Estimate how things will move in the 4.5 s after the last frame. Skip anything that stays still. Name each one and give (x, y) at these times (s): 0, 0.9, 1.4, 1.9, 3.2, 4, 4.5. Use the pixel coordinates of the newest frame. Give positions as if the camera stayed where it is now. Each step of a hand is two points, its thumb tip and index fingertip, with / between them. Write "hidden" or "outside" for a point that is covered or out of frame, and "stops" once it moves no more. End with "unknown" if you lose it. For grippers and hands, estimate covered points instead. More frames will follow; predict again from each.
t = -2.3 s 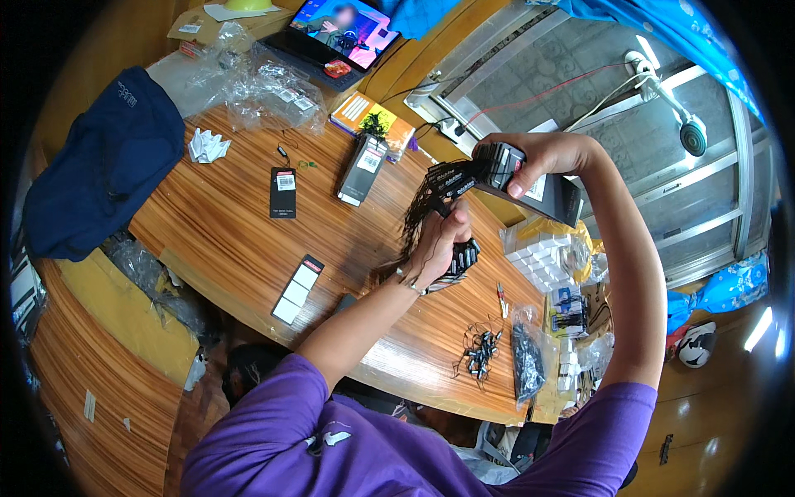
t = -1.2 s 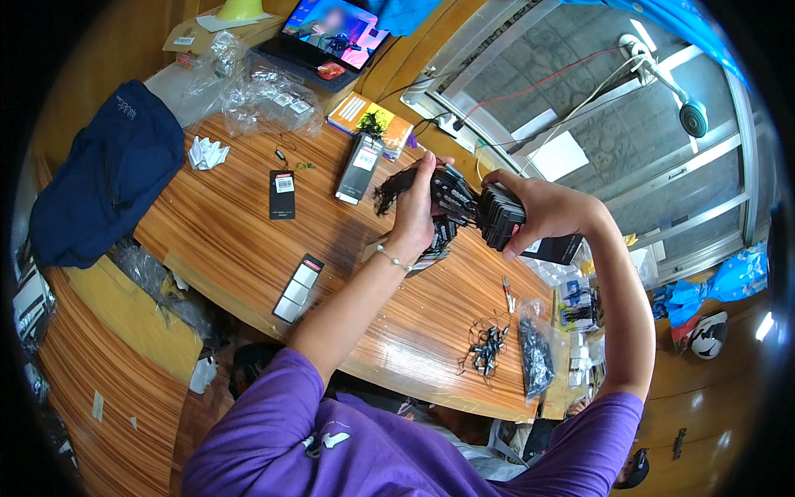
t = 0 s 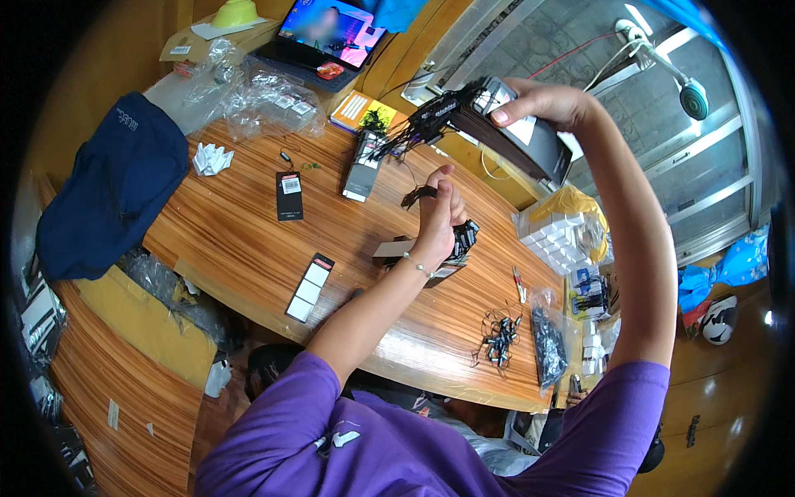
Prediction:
bundle of black hang tags with strings: (499, 127) (491, 213) (498, 226) (493, 247) (472, 232) (463, 248) (470, 253)
left hand: (440, 178)/(458, 172) (407, 170)/(441, 160) (414, 160)/(444, 171) (438, 157)/(455, 179) (536, 189)/(516, 183) (512, 207)/(532, 192) (532, 196)/(531, 185)
right hand: (495, 120)/(477, 102) (488, 188)/(481, 197) (494, 207)/(487, 206) (489, 283)/(495, 219) (445, 272)/(512, 232) (486, 216)/(525, 191) (494, 218)/(515, 176)

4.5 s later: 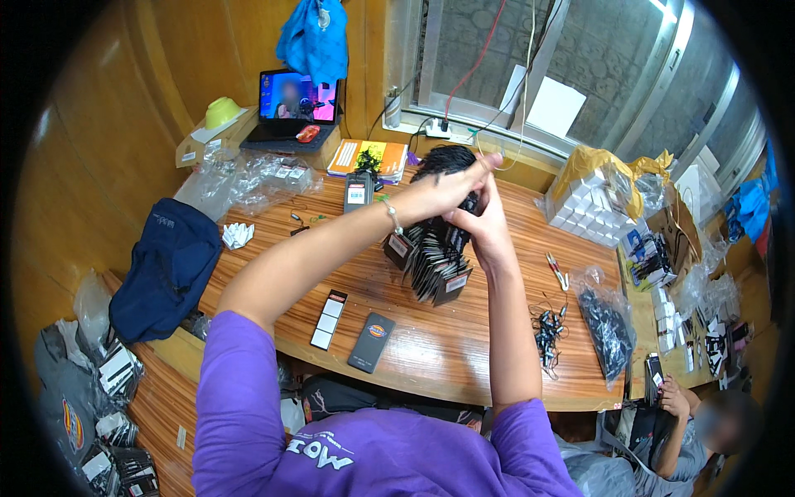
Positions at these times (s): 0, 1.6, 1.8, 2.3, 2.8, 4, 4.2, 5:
bundle of black hang tags with strings: (441, 255) (439, 249) (437, 246) (433, 236) (443, 239) (421, 236) (430, 232) (414, 221)
left hand: (483, 174)/(492, 163) (500, 164)/(483, 173) (499, 177)/(481, 176) (504, 156)/(456, 173) (504, 137)/(465, 160) (482, 129)/(450, 162) (475, 126)/(449, 161) (495, 111)/(459, 137)
right hand: (444, 213)/(467, 162) (446, 191)/(434, 180) (442, 193)/(435, 186) (442, 186)/(434, 178) (448, 182)/(437, 186) (426, 176)/(430, 187) (428, 172)/(433, 192) (427, 158)/(420, 165)

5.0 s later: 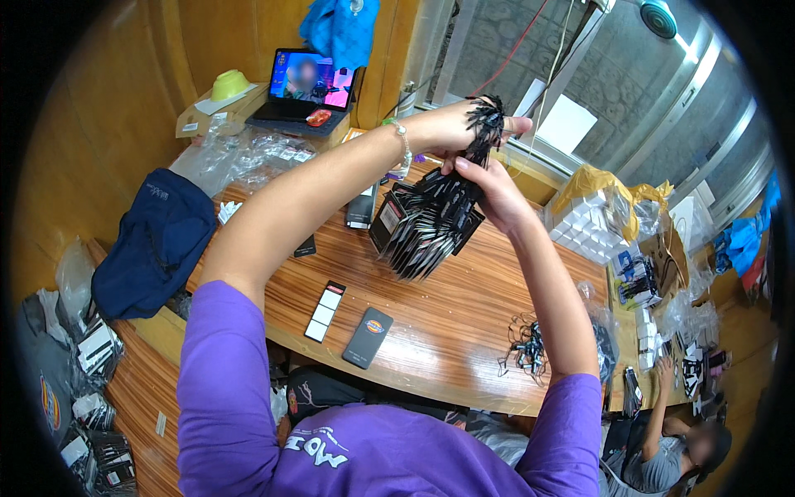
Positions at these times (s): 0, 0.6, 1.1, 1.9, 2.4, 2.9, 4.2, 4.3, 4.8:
bundle of black hang tags with strings: (435, 221) (447, 235) (441, 232) (449, 246) (452, 256) (456, 265) (454, 289) (456, 292) (446, 279)
left hand: (532, 126)/(490, 144) (548, 135)/(527, 138) (544, 136)/(488, 155) (497, 114)/(476, 142) (429, 135)/(432, 143) (404, 171)/(414, 187) (430, 237)/(464, 253) (437, 227)/(466, 252) (462, 187)/(495, 199)
right hand: (457, 160)/(445, 166) (468, 162)/(465, 181) (454, 154)/(457, 179) (456, 167)/(465, 194) (450, 179)/(462, 198) (455, 197)/(469, 215) (450, 234)/(464, 246) (449, 238)/(453, 244) (458, 215)/(463, 222)

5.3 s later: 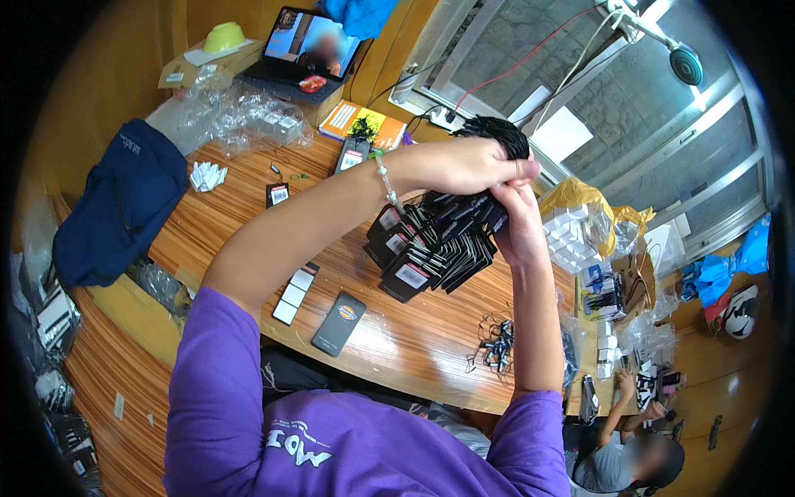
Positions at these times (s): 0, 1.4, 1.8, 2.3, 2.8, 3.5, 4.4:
bundle of black hang tags with strings: (445, 234) (213, 162) (181, 192) (181, 211) (194, 216) hidden (192, 221)
stack of black hang tags with barcodes and strings: (354, 155) (354, 155) (354, 155) (348, 168) (342, 166) (342, 164) (383, 199)
left hand: (542, 168)/(510, 196) (202, 12)/(196, 62) (155, 66)/(159, 120) (167, 103)/(167, 155) (178, 119)/(177, 169) unknown
right hand: (494, 177)/(482, 160) (366, 171)/(371, 176) (354, 165)/(368, 167) (352, 161)/(355, 170) (338, 159)/(345, 165) (331, 156)/(346, 159) (402, 224)/(407, 172)

